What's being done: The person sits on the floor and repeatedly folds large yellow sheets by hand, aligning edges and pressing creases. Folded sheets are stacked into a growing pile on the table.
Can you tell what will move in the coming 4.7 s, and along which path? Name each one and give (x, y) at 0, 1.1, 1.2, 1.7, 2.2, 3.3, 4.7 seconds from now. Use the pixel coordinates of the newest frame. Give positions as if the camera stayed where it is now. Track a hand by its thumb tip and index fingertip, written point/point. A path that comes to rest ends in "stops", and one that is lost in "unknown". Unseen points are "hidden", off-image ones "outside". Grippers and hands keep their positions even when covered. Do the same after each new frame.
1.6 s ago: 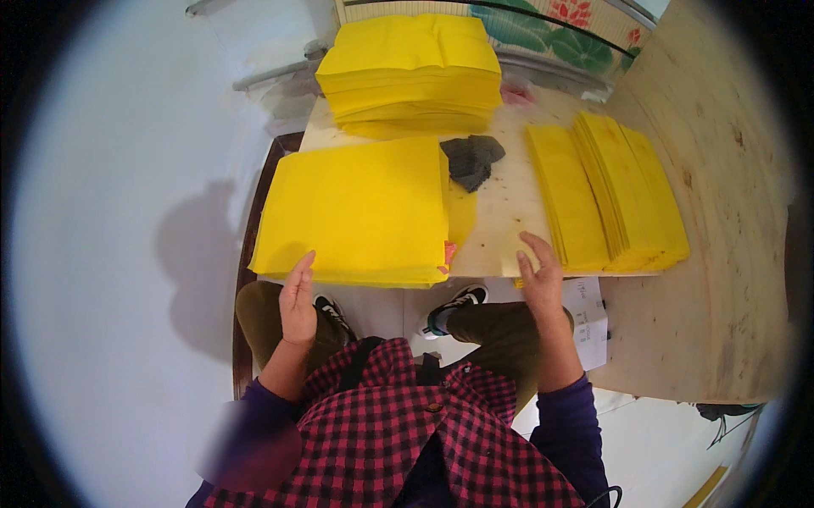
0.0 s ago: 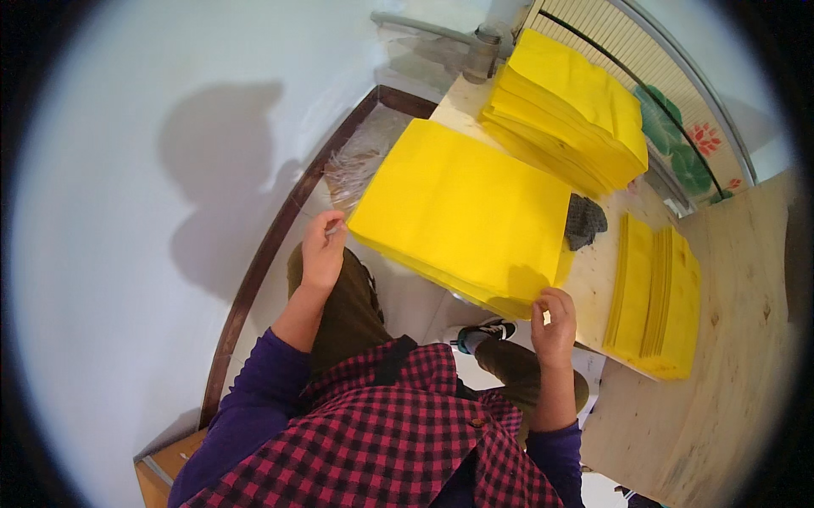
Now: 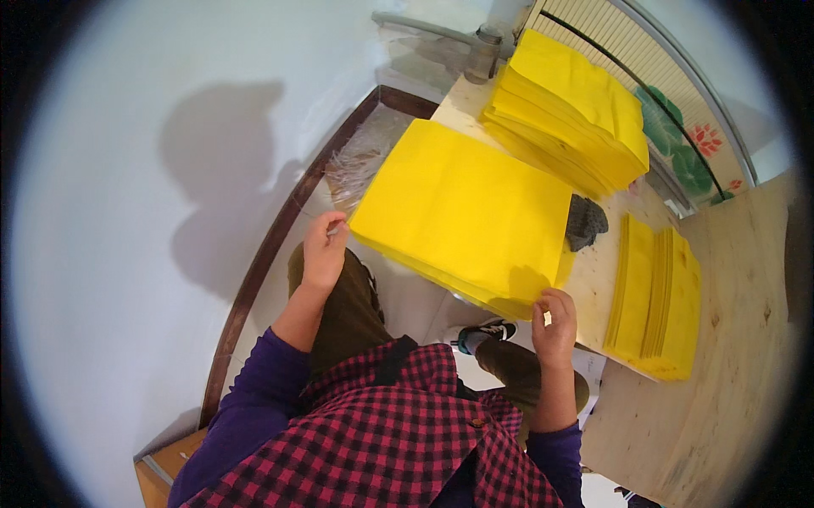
left hand: (342, 228)/(341, 213) (360, 212)/(358, 198) (361, 214)/(359, 198) (376, 150)/(375, 149) (399, 141)/(398, 144) (404, 165)/(410, 160) (408, 171)/(415, 165)
right hand: (541, 306)/(543, 302) (539, 309)/(544, 304) (540, 310)/(547, 303) (553, 268)/(571, 253) (544, 275)/(565, 260) (545, 239)/(549, 228) (538, 243)/(543, 234)

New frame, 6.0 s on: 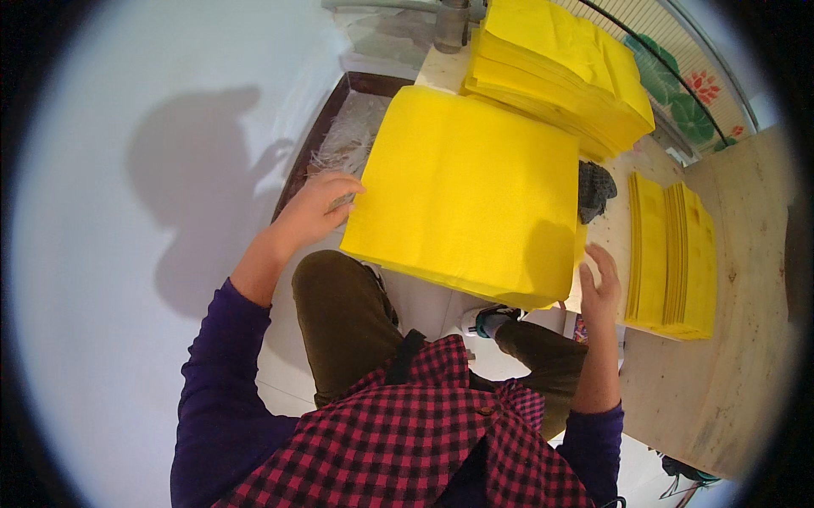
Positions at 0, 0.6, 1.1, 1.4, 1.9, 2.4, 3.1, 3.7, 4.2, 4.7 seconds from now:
left hand: (348, 208)/(358, 190) (349, 213)/(356, 204) (347, 212)/(354, 203) (345, 213)/(354, 202) (348, 210)/(352, 202) (348, 213)/(353, 206) (335, 216)/(349, 207) (478, 225)/(492, 202) (488, 240)/(499, 211) (486, 241)/(497, 211)
right hand: (584, 268)/(589, 250) (594, 323)/(598, 310) (584, 324)/(588, 314) (579, 326)/(583, 316) (572, 336)/(577, 324) (568, 334)/(573, 322) (571, 330)/(574, 318) (576, 320)/(578, 309) (543, 339)/(544, 335) (570, 324)/(567, 330)

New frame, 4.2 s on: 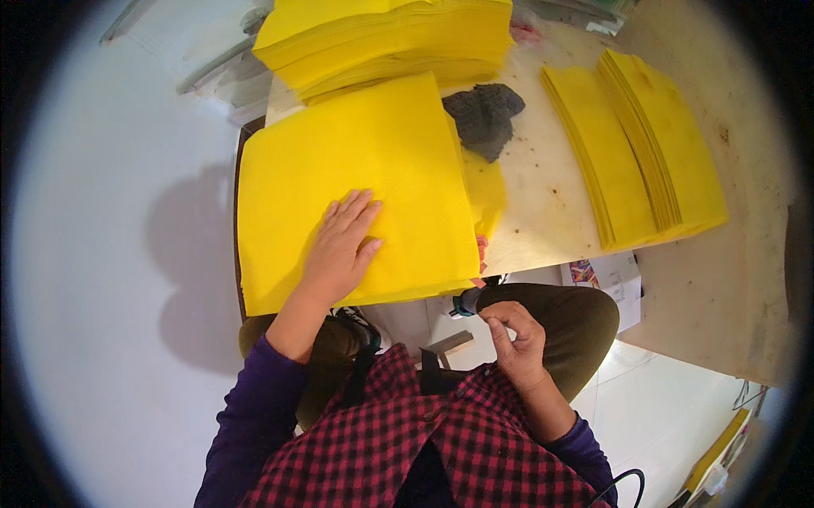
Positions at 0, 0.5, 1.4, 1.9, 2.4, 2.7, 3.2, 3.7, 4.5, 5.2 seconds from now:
left hand: (376, 241)/(375, 204) (372, 244)/(371, 207) (389, 250)/(384, 211) (394, 249)/(389, 210) (391, 243)/(385, 206) (386, 238)/(383, 200) (379, 237)/(376, 202) (380, 231)/(377, 197) (369, 238)/(370, 202) (368, 241)/(370, 202)
right hand: (490, 319)/(487, 316) (510, 295)/(509, 303) (402, 101)/(395, 77) (405, 106)/(403, 86) (452, 174)/(435, 142) (475, 249)/(494, 208) (469, 245)/(481, 207) (503, 215)/(507, 194) (478, 138)/(488, 143) (461, 257)/(477, 197)

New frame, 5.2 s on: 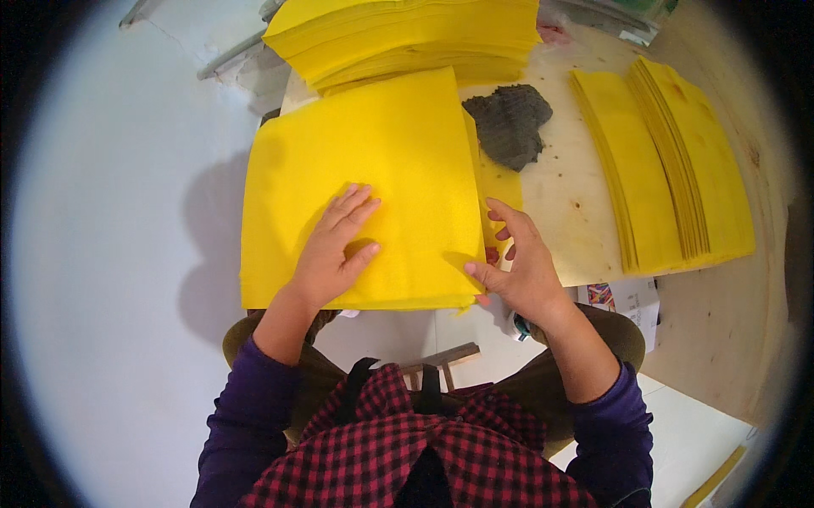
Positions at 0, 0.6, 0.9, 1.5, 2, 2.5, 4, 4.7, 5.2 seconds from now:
left hand: (372, 244)/(377, 202) (449, 261)/(459, 225) (449, 269)/(460, 228) (450, 270)/(460, 230) (447, 267)/(459, 231) (447, 264)/(459, 232) (447, 256)/(458, 231) (446, 252)/(457, 231) (444, 248)/(454, 231)
right hand: (470, 269)/(493, 205) (477, 279)/(486, 217) (474, 274)/(486, 217) (475, 274)/(487, 217) (473, 276)/(486, 218) (475, 272)/(484, 216) (487, 263)/(488, 203) (487, 261)/(487, 206) (482, 256)/(488, 195)

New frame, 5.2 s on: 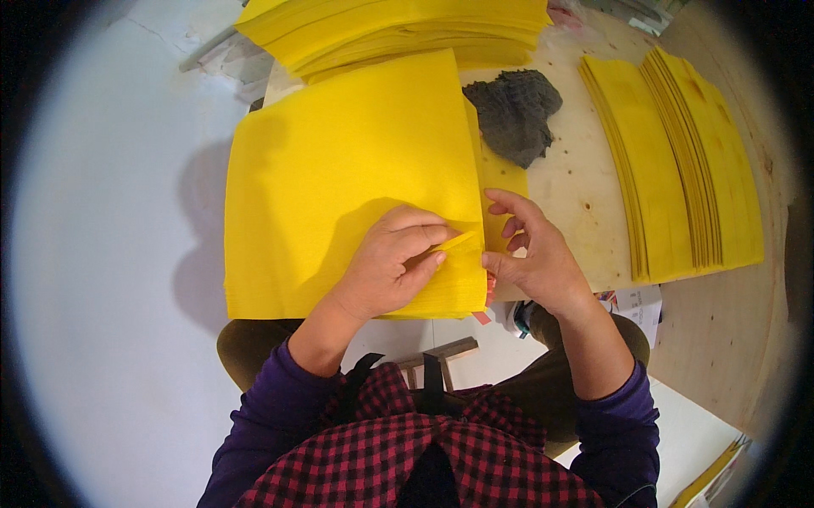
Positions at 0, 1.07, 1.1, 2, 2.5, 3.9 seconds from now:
left hand: (441, 255)/(452, 237) (434, 247)/(431, 237) (433, 247)/(430, 238) (434, 245)/(430, 232) (440, 269)/(437, 234) (429, 267)/(439, 207)
right hand: (483, 262)/(491, 194) (534, 152)/(538, 148) (532, 147)/(536, 143) (475, 260)/(477, 251) (469, 246)/(473, 244) (470, 237)/(470, 222)

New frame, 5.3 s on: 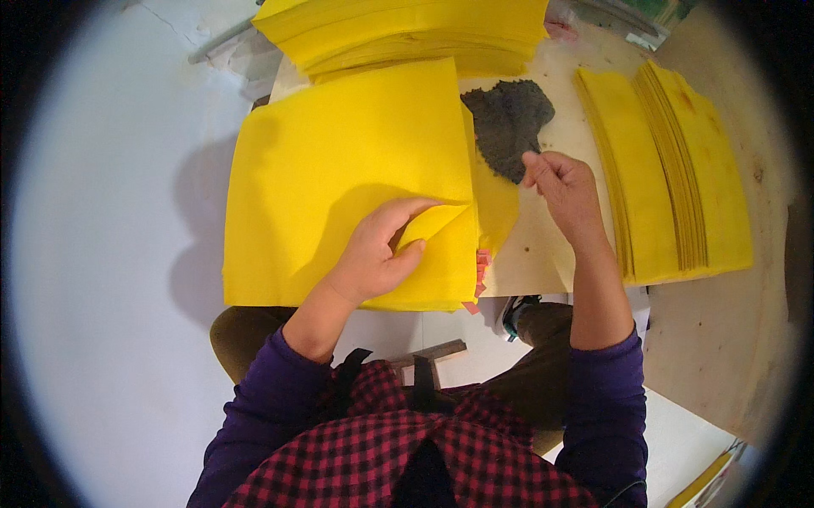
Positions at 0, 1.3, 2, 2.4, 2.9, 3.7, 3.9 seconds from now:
left hand: (418, 243)/(431, 205) (422, 243)/(437, 203) (430, 272)/(445, 202) (418, 251)/(440, 200) (418, 246)/(438, 197) stops
right hand: (519, 177)/(523, 177) (464, 261)/(469, 251) (455, 235)/(461, 232) (473, 229)/(473, 218) (474, 257)/(473, 249) (517, 148)/(523, 151) (510, 190)/(510, 185)

